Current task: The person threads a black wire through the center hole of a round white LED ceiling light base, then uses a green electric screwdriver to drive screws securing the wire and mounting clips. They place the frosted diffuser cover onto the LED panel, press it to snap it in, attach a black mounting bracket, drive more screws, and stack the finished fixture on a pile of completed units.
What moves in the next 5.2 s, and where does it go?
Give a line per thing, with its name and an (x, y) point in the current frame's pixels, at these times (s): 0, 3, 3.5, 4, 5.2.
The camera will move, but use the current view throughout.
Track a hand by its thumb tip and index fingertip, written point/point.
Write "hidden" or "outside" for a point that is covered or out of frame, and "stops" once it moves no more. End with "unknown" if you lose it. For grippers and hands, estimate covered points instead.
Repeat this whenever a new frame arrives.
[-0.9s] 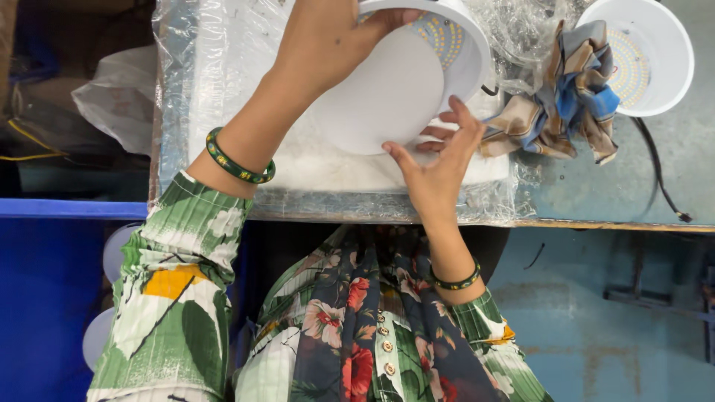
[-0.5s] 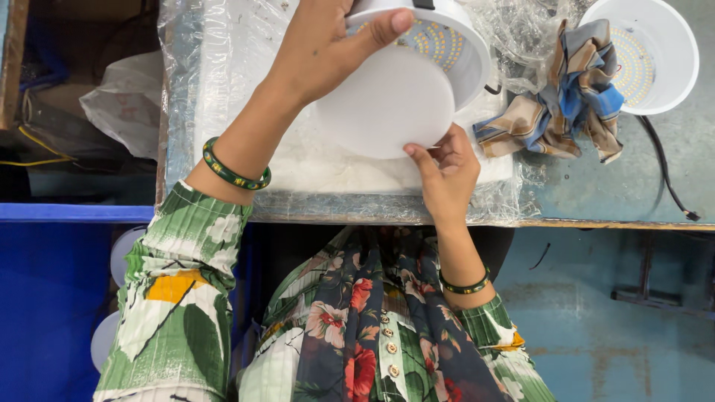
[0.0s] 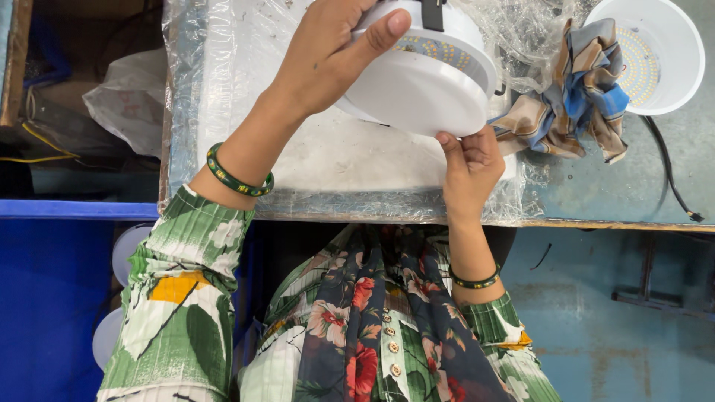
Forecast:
round white LED light housing with black clips: (416, 50) hidden hidden (396, 79) (397, 76)
frosted white diffuser disc: (413, 93) hidden hidden (393, 77) (398, 73)

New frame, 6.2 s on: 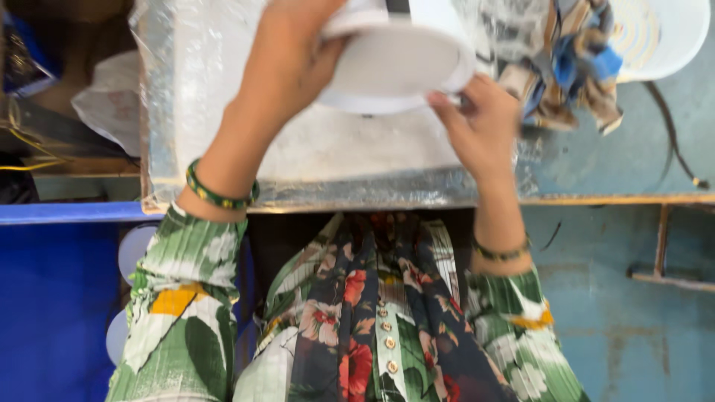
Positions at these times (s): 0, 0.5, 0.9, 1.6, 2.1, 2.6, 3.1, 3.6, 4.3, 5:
round white LED light housing with black clips: (391, 50) (403, 58) (401, 52) (403, 45) (402, 55) (416, 104) (416, 123) (397, 129) (397, 130) (389, 77)
frosted white diffuser disc: (393, 63) (407, 81) (395, 66) (402, 48) (405, 75) hidden hidden hidden hidden (401, 106)
left hand: (349, 44)/outside (384, 61)/outside (360, 94)/outside (368, 90)/(347, 40) (405, 66)/outside (385, 115)/(424, 41) (395, 129)/(414, 69) (383, 128)/(392, 74) (384, 124)/(394, 77) (379, 79)/(372, 8)
right hand: (434, 86)/(444, 75) (398, 105)/(454, 28) (406, 90)/(426, 66) (408, 88)/(430, 65) (406, 95)/(439, 61) (408, 134)/(449, 70) (451, 84)/(438, 88) (418, 97)/(417, 90) (425, 103)/(422, 94) (400, 126)/(426, 36)

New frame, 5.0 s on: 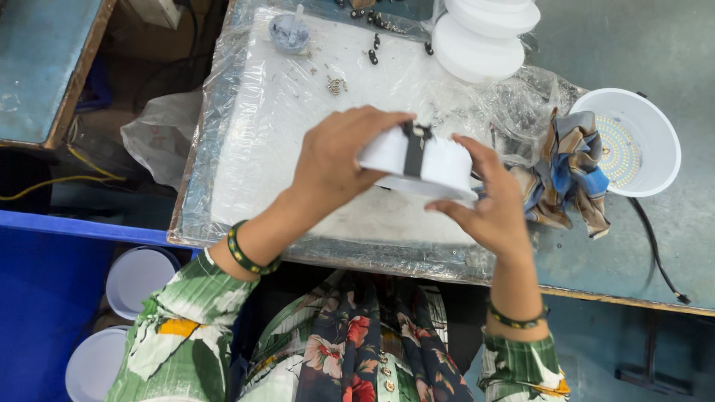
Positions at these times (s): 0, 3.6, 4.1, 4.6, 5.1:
round white LED light housing with black clips: (416, 165) hidden hidden (437, 158) (424, 219)
frosted white diffuser disc: (422, 190) hidden hidden (444, 176) hidden
right hand: (418, 205)/(450, 138) (397, 305)/(391, 295) (397, 242)/(394, 233) (403, 311)/(399, 320) (417, 252)/(454, 211)

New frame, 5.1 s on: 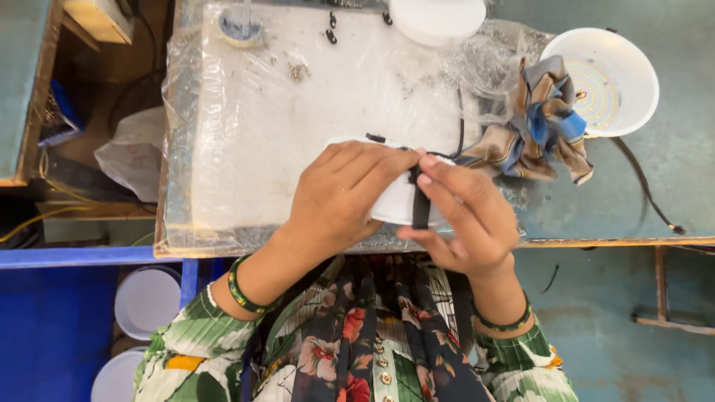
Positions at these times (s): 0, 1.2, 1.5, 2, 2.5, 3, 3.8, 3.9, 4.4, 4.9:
round white LED light housing with black clips: (400, 190) (368, 195) (371, 197) (374, 196) (374, 195) (378, 193) (389, 186) (386, 168) (388, 108) (382, 94)
frosted white diffuser disc: hidden hidden hidden hidden hidden hidden hidden hidden (393, 120) (382, 91)
left hand: (390, 198)/(415, 152) (368, 192)/(360, 159) (375, 194)/(366, 159) (377, 189)/(368, 161) (368, 194)/(366, 161) (364, 195)/(371, 155) (367, 189)/(379, 143) (365, 176)/(381, 129) (382, 100)/(375, 44) (360, 96)/(342, 46)
right hand: (397, 224)/(428, 176) (370, 178)/(387, 170) (378, 183)/(393, 174) (380, 182)/(396, 173) (382, 180)/(398, 170) (392, 176)/(404, 166) (400, 167)/(409, 152) (395, 174)/(409, 146) (389, 146)/(405, 110) (384, 129)/(398, 108)

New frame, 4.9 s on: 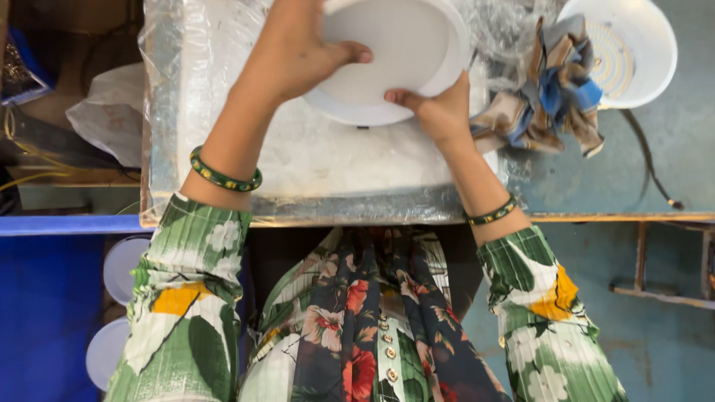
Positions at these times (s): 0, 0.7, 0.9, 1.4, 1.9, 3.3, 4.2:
round white LED light housing with black clips: (385, 54) (381, 56) (381, 53) (421, 110) (390, 142) (401, 129) (400, 129)
left hand: (361, 54)/outside (353, 93)/(324, 50) (360, 74)/(330, 1) (396, 125)/(425, 50) (340, 147)/(399, 94) (377, 140)/(441, 44) (392, 132)/(447, 41)
right hand: (385, 94)/(401, 70) (386, 90)/(403, 66) (390, 96)/(408, 67) (404, 137)/(444, 70) (393, 128)/(407, 125) (439, 71)/(444, 66) (431, 131)/(439, 122)

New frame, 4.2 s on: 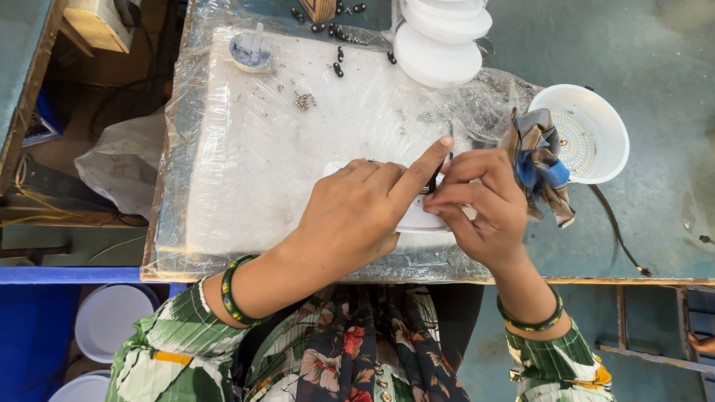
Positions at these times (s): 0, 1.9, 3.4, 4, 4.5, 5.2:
round white LED light housing with black clips: (400, 201) (398, 176) stops
green electric screwdriver: hidden outside (582, 143) (591, 143) (581, 156) (580, 146)
left hand: (392, 202)/(442, 137) (368, 191)/(414, 110) (369, 185)/(410, 104) (369, 185)/(409, 103) (375, 183)/(415, 102) (378, 181)/(417, 102)
right hand: (426, 203)/(434, 197) outside outside/(701, 59) outside/(705, 60) outside outside/(679, 53)

